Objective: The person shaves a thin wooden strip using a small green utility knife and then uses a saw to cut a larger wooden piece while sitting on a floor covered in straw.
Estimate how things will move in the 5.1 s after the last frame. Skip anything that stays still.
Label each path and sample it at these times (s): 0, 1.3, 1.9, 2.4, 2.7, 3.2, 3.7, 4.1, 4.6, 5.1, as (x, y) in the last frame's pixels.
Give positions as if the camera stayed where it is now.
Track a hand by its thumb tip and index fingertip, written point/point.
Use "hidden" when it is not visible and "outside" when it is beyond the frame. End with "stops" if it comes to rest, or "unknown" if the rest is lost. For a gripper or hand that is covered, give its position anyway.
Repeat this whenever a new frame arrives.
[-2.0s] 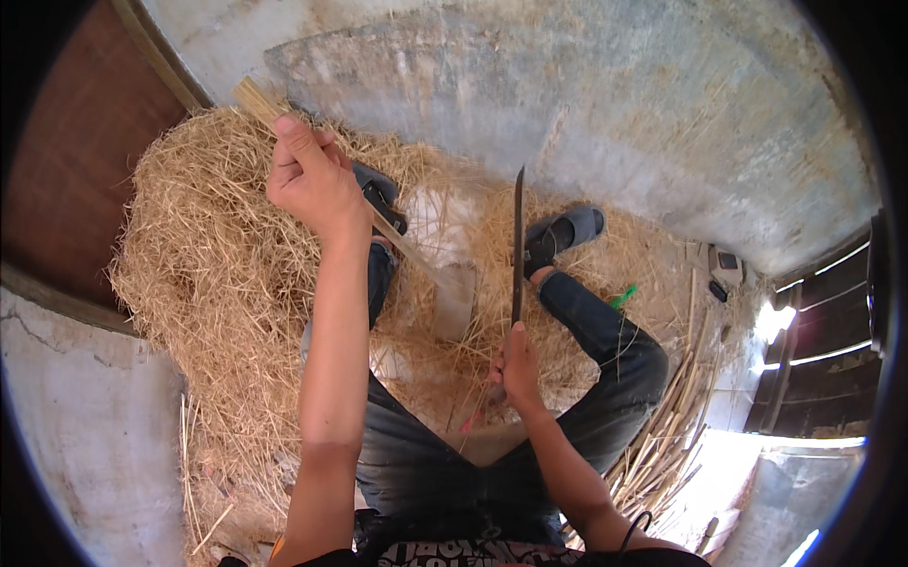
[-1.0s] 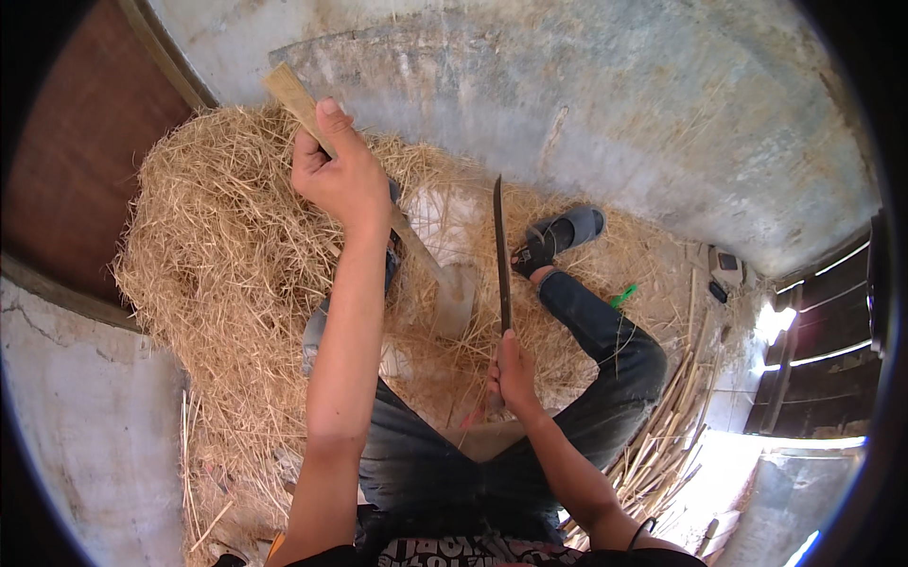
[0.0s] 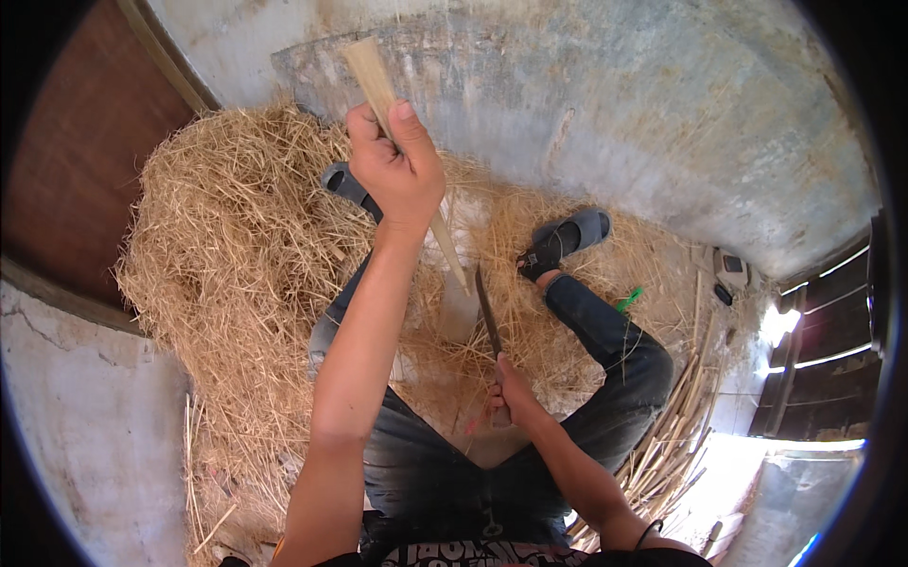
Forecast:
thin bamboo strip: (424, 196) (356, 222) (306, 332) (303, 349) (305, 348) (310, 348) (315, 345) (325, 340) (341, 332) (347, 326)
long dark machete: (494, 337) (498, 293) (516, 312) (517, 311) (509, 313) (498, 318) (532, 310) (533, 295) (504, 304) (489, 305)
left hand: (403, 105)/(392, 114) (269, 150)/(280, 161) (131, 363)/(147, 366) (124, 392)/(136, 387) (126, 393)/(138, 387) (139, 392)/(152, 390) (145, 391)/(161, 386) (157, 385)/(174, 384) (180, 387)/(191, 388) (191, 385)/(199, 377)
right hand: (505, 347)/(495, 371) (501, 332)/(492, 354) (527, 334)/(508, 353) (528, 328)/(511, 347) (524, 331)/(507, 351) (517, 334)/(495, 355) (538, 327)/(516, 345) (536, 314)/(512, 332) (502, 330)/(478, 347) (492, 333)/(468, 355)

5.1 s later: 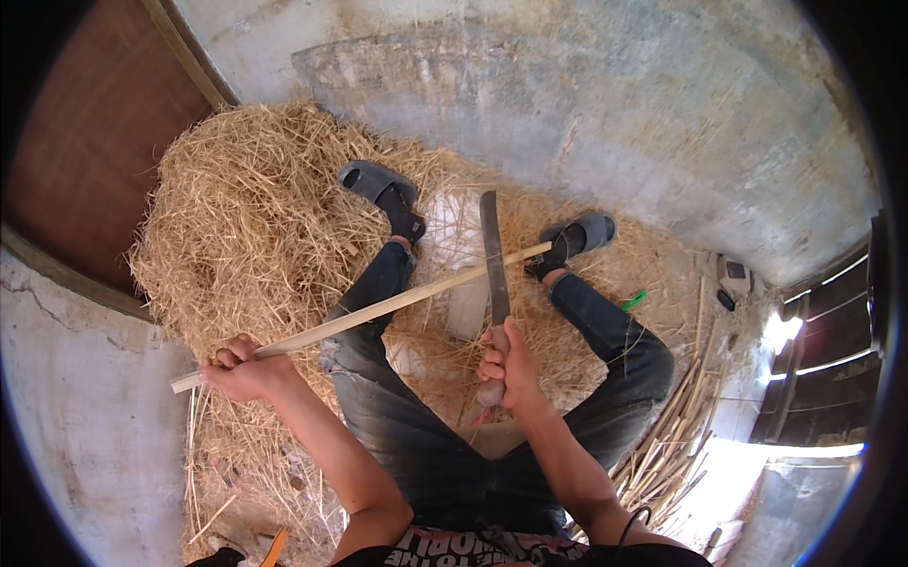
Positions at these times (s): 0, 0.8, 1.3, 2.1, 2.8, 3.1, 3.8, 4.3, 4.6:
thin bamboo strip: (363, 315) (395, 312) (359, 321) (386, 321) (321, 375) (305, 403) (318, 364) (381, 319) (395, 303)
long dark machete: (499, 296) (475, 301) (551, 270) (669, 419) stops
left hand: (207, 365)/(215, 357) (235, 349)/(253, 338) (213, 360)/(231, 350) (213, 351)/(230, 334) (207, 407)/(223, 381) (170, 467)/(176, 449) (148, 469)/(155, 446) (248, 349)/(270, 306) (266, 317)/(288, 284)
right hand: (501, 326)/(477, 348) (489, 328)/(461, 352) (565, 325)/(544, 336) (633, 356)/(645, 338) (647, 368)/(647, 364) (716, 444)/(738, 401) (577, 445)/(587, 445) (596, 399)/(605, 397) (619, 342)/(631, 341)

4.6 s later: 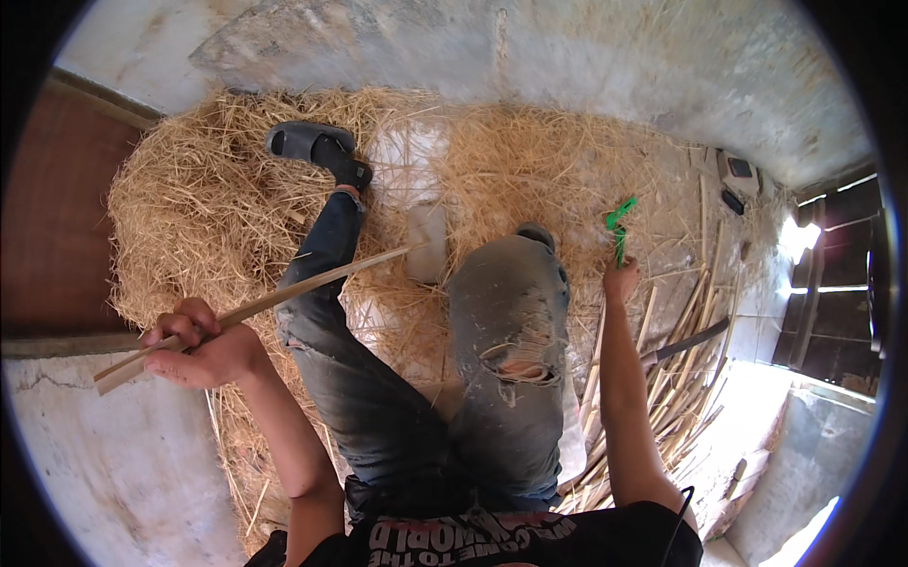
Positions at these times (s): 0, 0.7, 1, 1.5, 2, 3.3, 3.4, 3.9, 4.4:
thin bamboo strip: (264, 302) (277, 297) (280, 293) (235, 247) (289, 198) (287, 188) (294, 164) (315, 143) (318, 152)
green utility knife: (620, 213) (620, 213) (623, 208) (652, 219) (713, 266) (303, 113) (313, 73) (343, 81) (344, 122)
green utility knife: (620, 248) (658, 212) (643, 233) (643, 233) (643, 233) hidden hidden hidden hidden
left hand: (142, 365)/(157, 324) (155, 363)/(169, 316) (145, 362)/(158, 318) (159, 254)/(186, 223) (340, 209)/(327, 196) (283, 286)/(303, 257) (293, 291)/(311, 266) (298, 286)/(319, 265) (303, 288)/(317, 259)
right hand: (613, 260)/(627, 256) (657, 210)/(658, 220) (621, 214)/(639, 211) (635, 222)/(649, 224) (701, 272)/(696, 256) (280, 147)/(306, 164) (288, 100)/(313, 118) (319, 119)/(335, 121) (315, 161)/(333, 161)

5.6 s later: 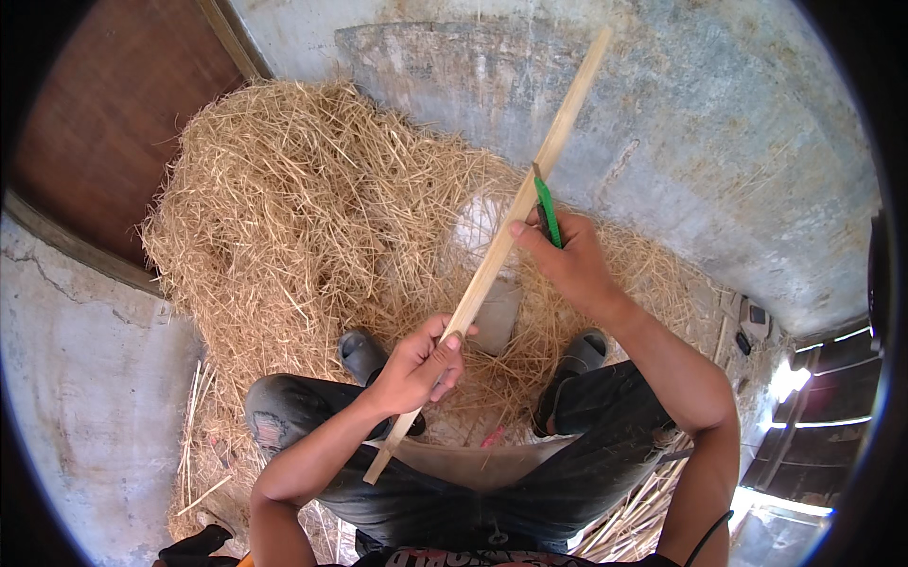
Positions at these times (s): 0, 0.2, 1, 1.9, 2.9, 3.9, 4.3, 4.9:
thin bamboo strip: (499, 251) (481, 251) (310, 260) (466, 395) (414, 370) (422, 372) (416, 374) (418, 381)
green utility knife: (548, 211) (530, 232) (558, 212) (541, 223) (483, 295) (495, 290) (543, 254) (492, 312)
left hand: (455, 336)/(474, 332) (445, 323)/(464, 319) (268, 263)/(265, 248) (471, 397)/(483, 352) (441, 334)/(444, 298) (444, 346)/(450, 311) (440, 359)/(445, 320) (446, 358)/(447, 324)
right hand: (516, 229)/(514, 238) (504, 252)/(505, 254) (521, 229)/(530, 229) (531, 231)/(523, 263) (476, 309)/(498, 303) (488, 301)/(513, 297) (541, 251)/(558, 273) (488, 325)/(510, 322)

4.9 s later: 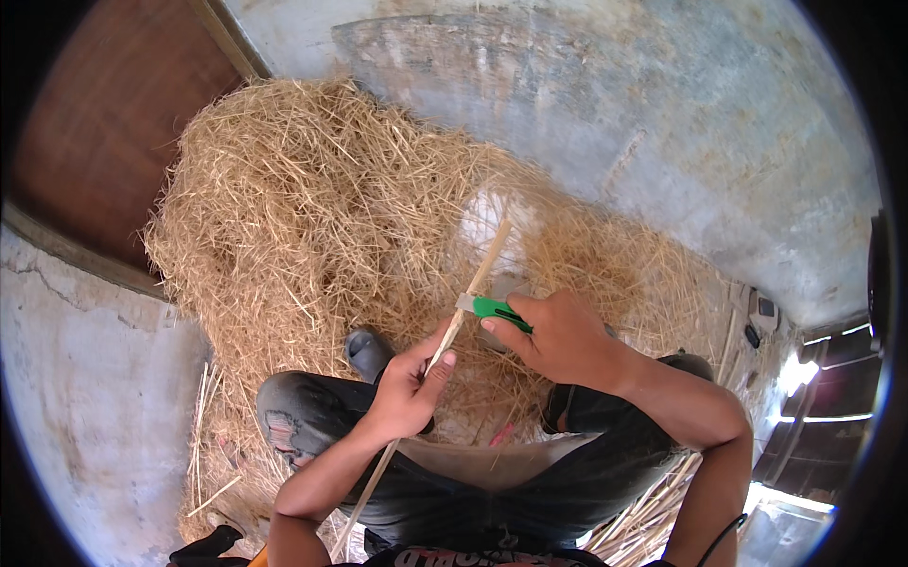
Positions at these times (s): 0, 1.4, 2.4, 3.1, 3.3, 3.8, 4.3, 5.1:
thin bamboo strip: (424, 383) (429, 386) (415, 385) (421, 385) (420, 387) (425, 425) (429, 408) (425, 396)
green utility knife: (499, 312) (585, 176) (495, 304) (516, 304) (496, 321) (648, 150) (528, 260) (497, 319)
left hand: (452, 360)/(453, 323) (449, 364)/(468, 333) (445, 357)/(458, 327) (447, 363)/(462, 332) (449, 361)/(463, 332) (457, 393)/(474, 364) (464, 373)/(482, 343) (451, 362)/(469, 335)
right hand: (495, 325)/(518, 322) (576, 190)/(589, 211) (490, 316)/(513, 313) (504, 318)/(521, 315) (483, 336)/(503, 331) (618, 157)/(628, 180) (495, 280)/(520, 294) (484, 330)/(513, 337)

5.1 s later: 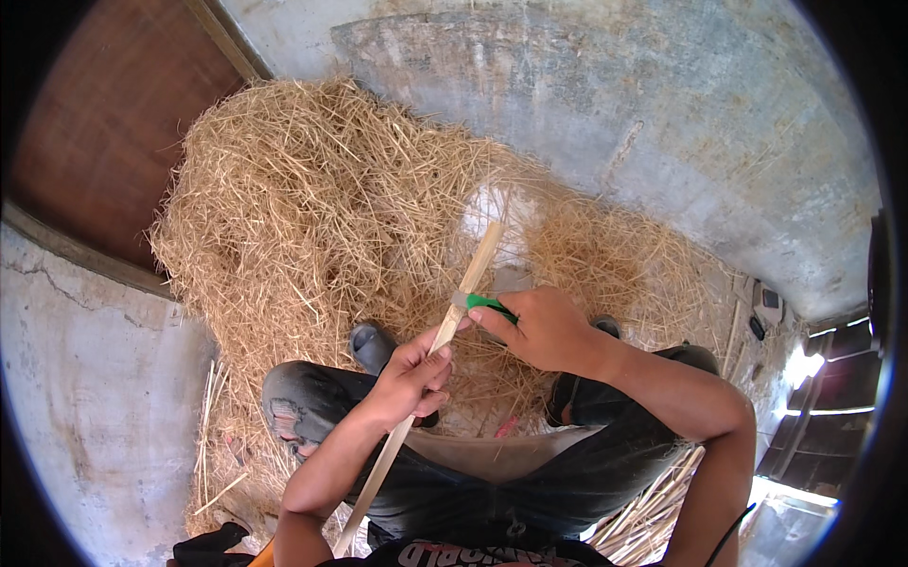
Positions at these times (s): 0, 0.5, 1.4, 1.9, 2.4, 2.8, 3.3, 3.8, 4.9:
green utility knife: (492, 306) (521, 251) (490, 298) (500, 248) (585, 205) (502, 289) (596, 212) (487, 310) (572, 216)
left hand: (448, 349)/(465, 323) (453, 356)/(466, 331) (449, 353)/(453, 320) (449, 322)/(455, 288) (448, 337)/(456, 302) (460, 343)/(466, 305) (446, 367)/(451, 332) (437, 362)/(439, 313) (432, 375)/(439, 331)
right hand: (479, 317)/(509, 324) (517, 242)/(541, 268) (480, 310)/(518, 310) (486, 262)/(520, 255) (567, 203)/(585, 234) (490, 297)/(520, 303) (578, 208)/(595, 241) (478, 323)/(499, 316) (556, 222)/(571, 242)

